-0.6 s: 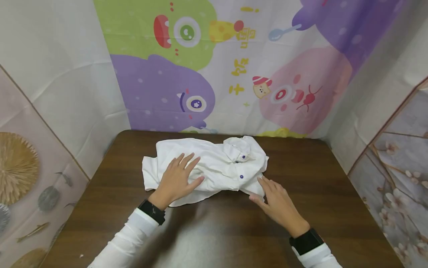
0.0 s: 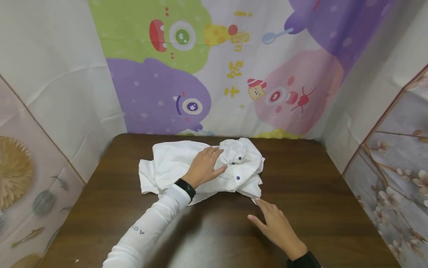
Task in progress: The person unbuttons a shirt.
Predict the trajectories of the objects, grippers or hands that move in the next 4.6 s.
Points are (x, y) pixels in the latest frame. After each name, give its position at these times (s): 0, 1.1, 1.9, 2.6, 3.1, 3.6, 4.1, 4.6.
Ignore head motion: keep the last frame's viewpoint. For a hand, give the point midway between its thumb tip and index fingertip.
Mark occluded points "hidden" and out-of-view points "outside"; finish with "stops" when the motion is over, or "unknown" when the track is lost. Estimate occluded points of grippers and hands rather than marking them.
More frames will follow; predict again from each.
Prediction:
white button-up shirt: (201, 170) (202, 168) (203, 168) (207, 181) (205, 182) (211, 186) (217, 192) (219, 187)
left hand: (222, 157) (231, 157) (231, 166) (229, 212) (223, 215) (208, 185) (206, 176) (207, 155)
right hand: (248, 204) (251, 215) (256, 199) (245, 187) (246, 185) (250, 180) (257, 170) (256, 157)

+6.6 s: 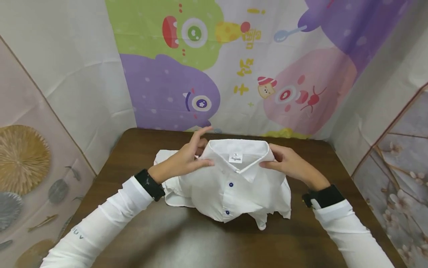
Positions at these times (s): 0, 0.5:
left hand: (212, 149) (184, 181)
right hand: (256, 160) (276, 168)

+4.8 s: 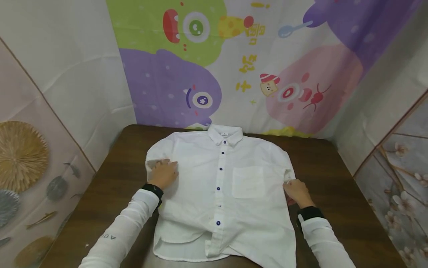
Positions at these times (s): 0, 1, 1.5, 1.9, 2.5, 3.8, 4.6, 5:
left hand: (177, 167) (160, 216) (146, 226) (145, 231) (186, 209) (204, 240) (203, 261) (205, 255)
right hand: (280, 186) (280, 233) (284, 225) (279, 230) (251, 214) (222, 253) (225, 260) (226, 258)

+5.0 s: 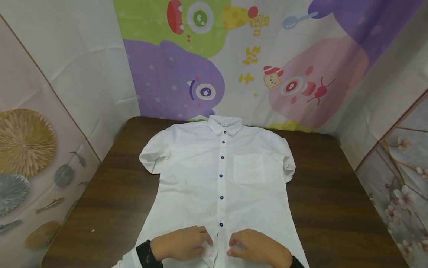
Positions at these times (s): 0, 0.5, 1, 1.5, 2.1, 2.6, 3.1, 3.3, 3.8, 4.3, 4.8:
left hand: (206, 243) (210, 210) (211, 210) (209, 213) (211, 213) (222, 210) (225, 204) (224, 200) (223, 188) (228, 187) (229, 186)
right hand: (227, 246) (232, 205) (222, 216) (219, 224) (222, 224) (225, 213) (228, 204) (228, 201) (230, 189) (229, 184) (231, 184)

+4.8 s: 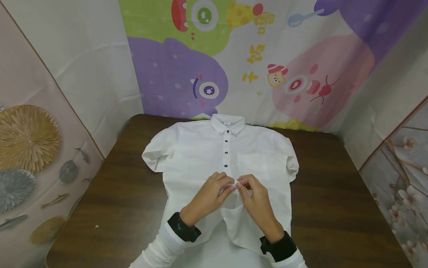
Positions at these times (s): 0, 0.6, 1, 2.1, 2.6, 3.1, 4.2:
left hand: (233, 185) (230, 185) (221, 186) (207, 198) (206, 203) (212, 211) (229, 178)
right hand: (235, 182) (237, 183) (242, 188) (226, 222) (243, 199) (225, 192) (230, 177)

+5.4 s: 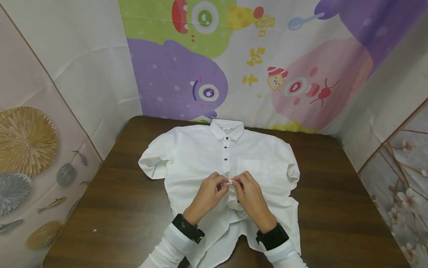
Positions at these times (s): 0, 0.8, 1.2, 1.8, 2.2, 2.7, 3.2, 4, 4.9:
left hand: (226, 182) (227, 183) (226, 183) (216, 195) (212, 204) (212, 205) (214, 204) (219, 200) (226, 181)
right hand: (230, 179) (231, 179) (233, 178) (245, 187) (246, 191) (226, 190) (226, 186) (225, 189) (229, 181)

